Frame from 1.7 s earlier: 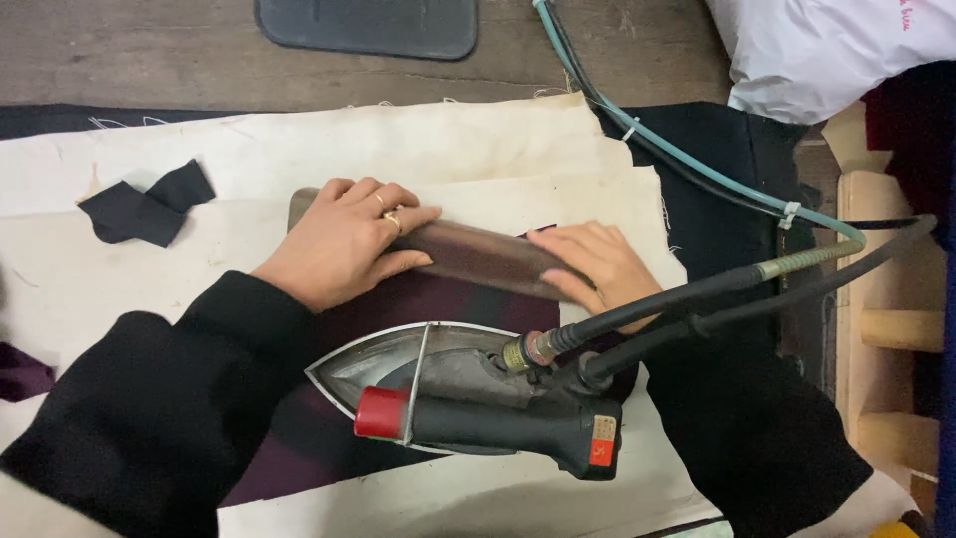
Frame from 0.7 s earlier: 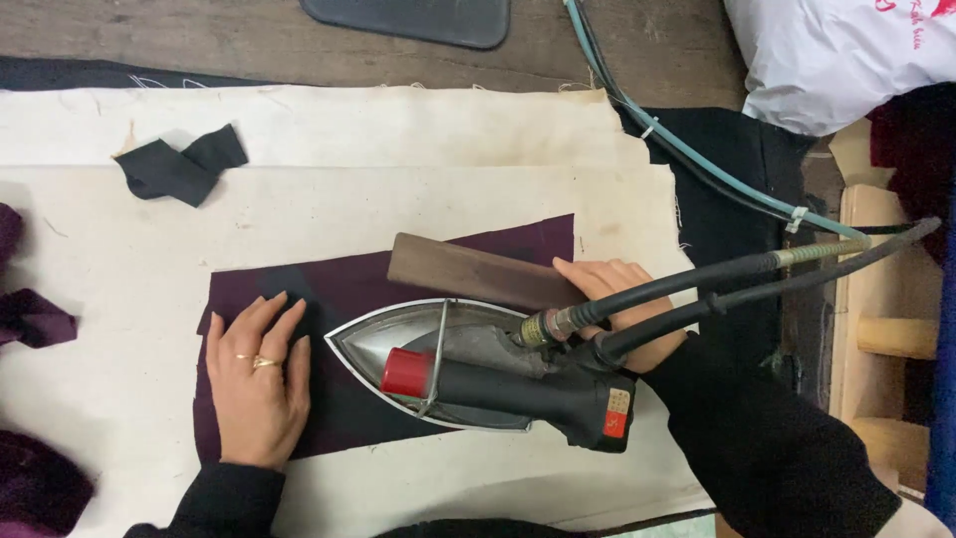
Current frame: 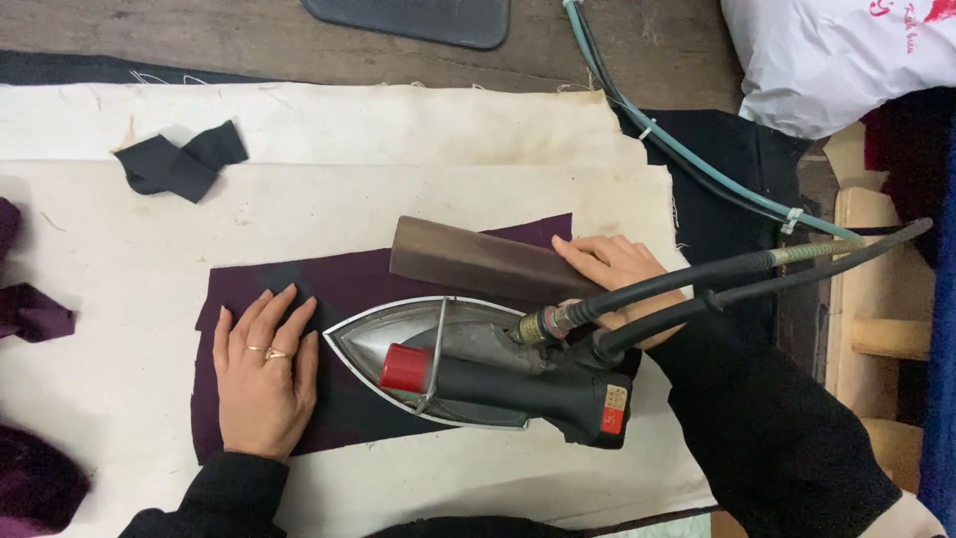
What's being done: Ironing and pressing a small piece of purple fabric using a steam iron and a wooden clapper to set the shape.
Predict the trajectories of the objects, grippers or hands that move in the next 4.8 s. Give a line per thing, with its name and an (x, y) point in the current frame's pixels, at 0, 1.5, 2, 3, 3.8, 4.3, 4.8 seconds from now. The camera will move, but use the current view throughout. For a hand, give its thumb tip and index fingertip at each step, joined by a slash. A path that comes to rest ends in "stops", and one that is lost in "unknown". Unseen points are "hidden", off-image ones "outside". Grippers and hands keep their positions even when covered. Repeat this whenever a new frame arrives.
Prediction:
brown wooden clapper block: (530, 273) (534, 275) (568, 185) (570, 181) (570, 181) (568, 183) (563, 212)
right hand: (575, 301)/(553, 243) (571, 307)/(552, 255) (568, 222)/(585, 169) (473, 268)/(440, 229) (510, 218)/(501, 254) (537, 203)/(540, 183) (557, 243)/(567, 186)

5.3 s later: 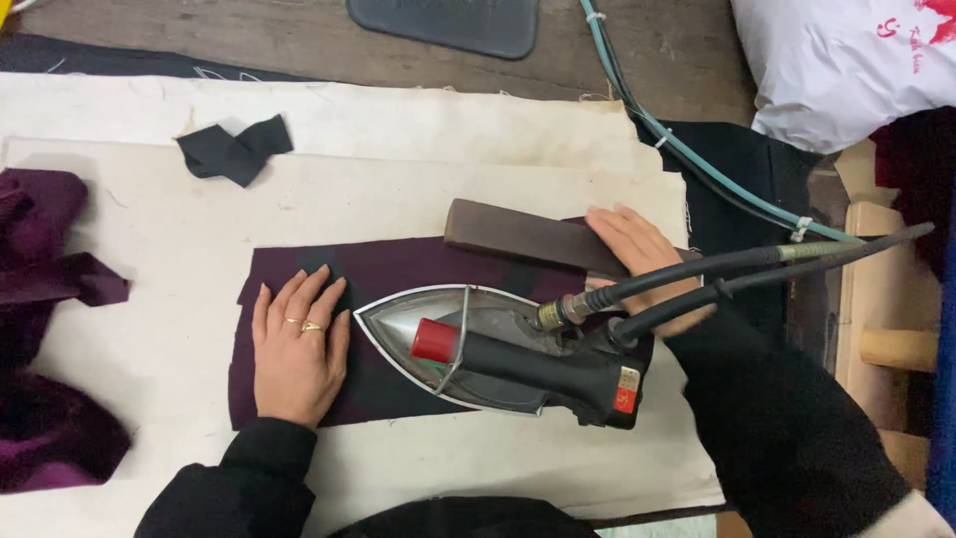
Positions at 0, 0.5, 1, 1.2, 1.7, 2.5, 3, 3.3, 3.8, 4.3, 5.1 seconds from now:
brown wooden clapper block: (575, 248) (568, 250) (568, 250) (568, 250) (568, 250) (568, 250) (580, 239) (643, 281) (593, 346) (588, 342) (582, 341)
steam iron with black and red handle: (500, 353) (500, 353) (496, 355) (495, 356) (433, 371) (394, 363) stops
left hand: (344, 313)/(343, 281) (315, 321)/(320, 285) (259, 358)/(261, 323) (256, 356)/(260, 321) (238, 354)/(236, 322) (414, 406)/(423, 385) (462, 250)/(461, 243) (502, 212)/(499, 198) (546, 236)/(535, 225) (546, 188)/(540, 180) (471, 419)/(477, 402)
right hand: (593, 281)/(587, 220) (653, 438)/(640, 437) (434, 400)/(488, 360) (425, 397)/(489, 372) (360, 414)/(434, 387) (623, 331)/(616, 312) (562, 265)/(578, 221) (611, 310)/(646, 264) (568, 366)/(600, 337) (562, 358)/(590, 315) (559, 357)/(578, 317)

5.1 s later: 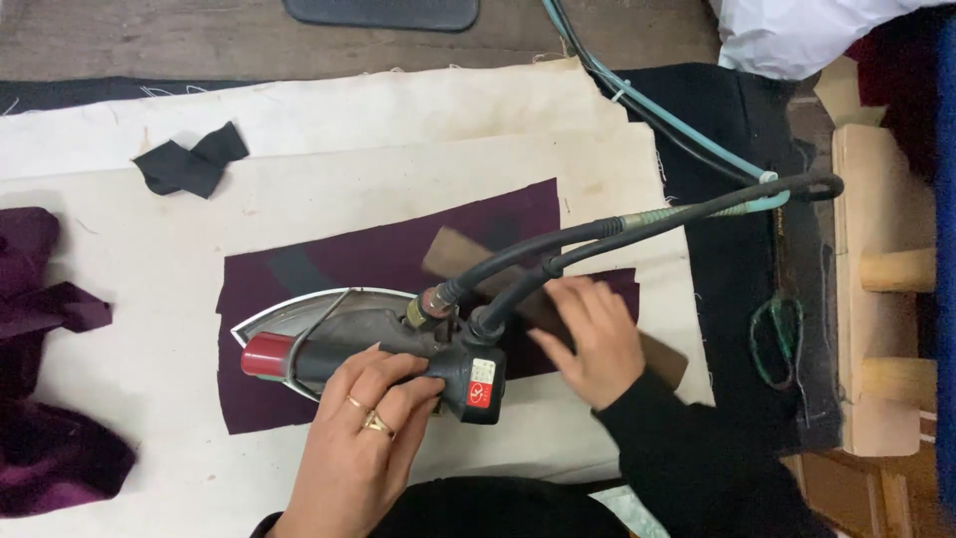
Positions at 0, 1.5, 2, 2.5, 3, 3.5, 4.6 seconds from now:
brown wooden clapper block: (553, 309) (538, 317) (549, 271) (563, 222) (553, 237) (521, 299) (517, 298)
left hand: (431, 398)/(435, 381) (429, 392)/(434, 385) (427, 395)/(433, 386) (425, 395)/(433, 387) (427, 390)/(435, 385) (428, 387)/(433, 383) (163, 354)/(171, 349)
right hand: (535, 328)/(548, 286) (516, 330)/(525, 277) (532, 287)/(530, 231) (552, 218)/(555, 187) (543, 265)/(548, 209) (520, 323)/(512, 270) (464, 390)/(458, 364)

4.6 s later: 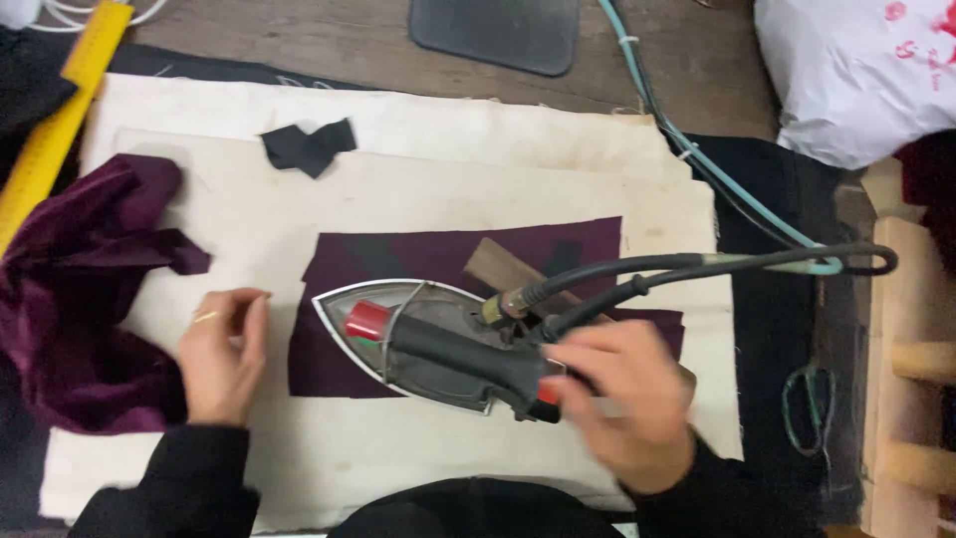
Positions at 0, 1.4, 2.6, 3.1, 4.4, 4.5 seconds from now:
brown wooden clapper block: (580, 323) (580, 323) (673, 327) (552, 354) (597, 295) (602, 289)
steam iron with black and red handle: (442, 344) (385, 281) stops
left hand: (259, 305)/(265, 303) (279, 290)/(275, 305) (235, 394)/(238, 407) (420, 455)/(418, 456) (511, 422)/(534, 391) (534, 422)/(555, 379)
right hand: (555, 375)/(554, 351) (335, 275)/(396, 271) (663, 355)/(675, 305) (569, 370)/(540, 334) (604, 317)/(593, 273) (610, 311)/(599, 268)

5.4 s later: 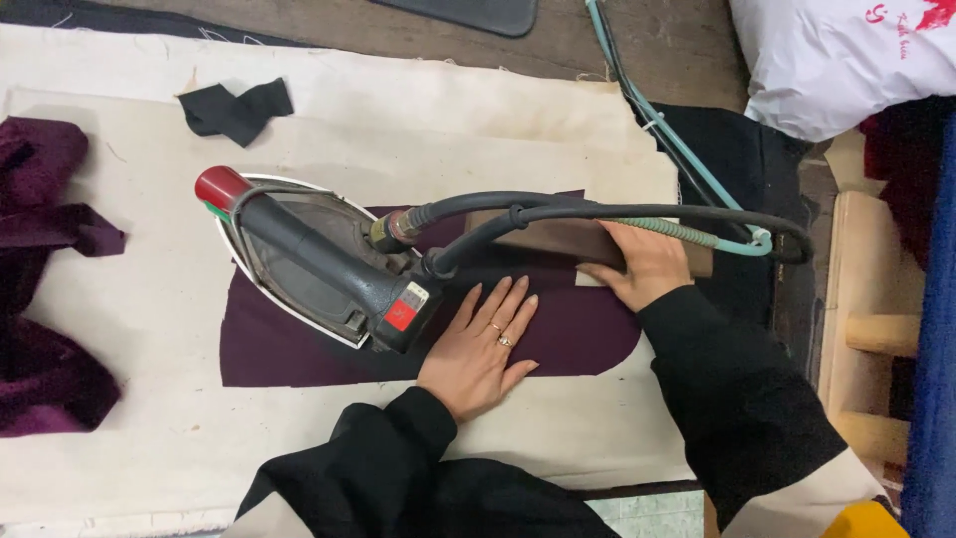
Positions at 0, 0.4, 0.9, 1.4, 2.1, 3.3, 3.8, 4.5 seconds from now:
brown wooden clapper block: (589, 244) (635, 195) (636, 196) stops
left hand: (536, 364)/(536, 300) (537, 372)/(541, 315) (480, 397)/(460, 397) (476, 391)/(457, 389) (452, 402)/(425, 412) (448, 402)/(429, 408) (455, 400)/(436, 403) (536, 355)/(519, 283)
right hand: (588, 268)/(597, 221) (616, 212)/(648, 169) (443, 302)/(456, 253) (446, 299)/(460, 253) (430, 327)/(454, 281) (476, 296)/(444, 332) (458, 286)/(478, 244) (623, 233)/(657, 186)

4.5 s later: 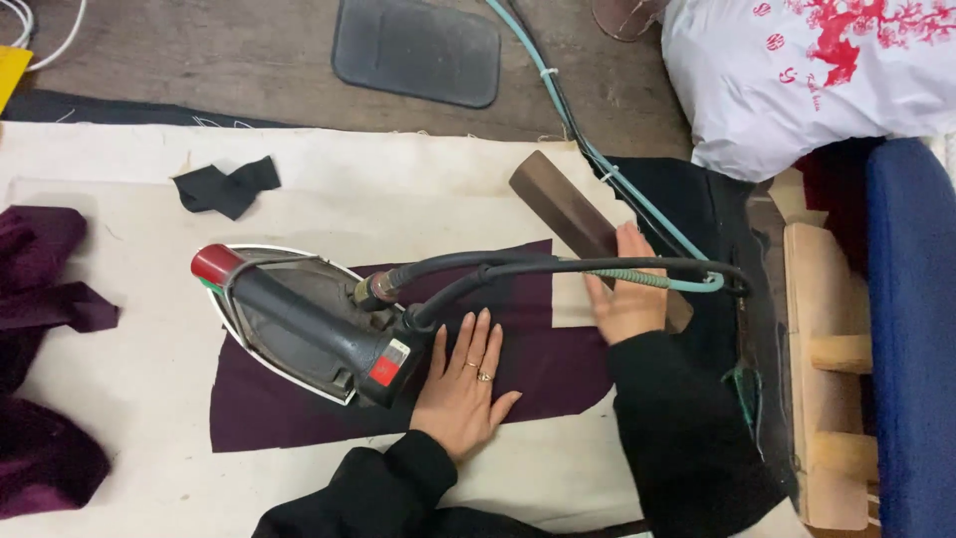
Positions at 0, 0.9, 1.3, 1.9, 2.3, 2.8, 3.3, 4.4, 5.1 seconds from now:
brown wooden clapper block: (600, 244) (608, 375) (380, 507) (87, 488) (84, 461) (80, 462) (75, 470) (249, 310) (311, 310)
steam iron with black and red handle: (311, 321) (311, 321) (311, 321) (301, 309) (294, 312) (295, 321) (403, 357) (567, 394) (432, 57)
left hand: (518, 393)/(496, 325) (536, 471)/(554, 448) (372, 520)/(381, 463) outside/(37, 536) (127, 505)/(32, 481) (109, 504)/(29, 469) (93, 526)/(23, 498) (266, 346)/(279, 291) (321, 345)/(341, 289)
right hand: (589, 272)/(615, 228) (598, 408)/(617, 359) outside/(392, 475) (225, 287)/(289, 287) (215, 278)/(292, 293) (222, 294)/(295, 307) (356, 356)/(412, 356) (543, 388)/(580, 384) (403, 18)/(437, 27)

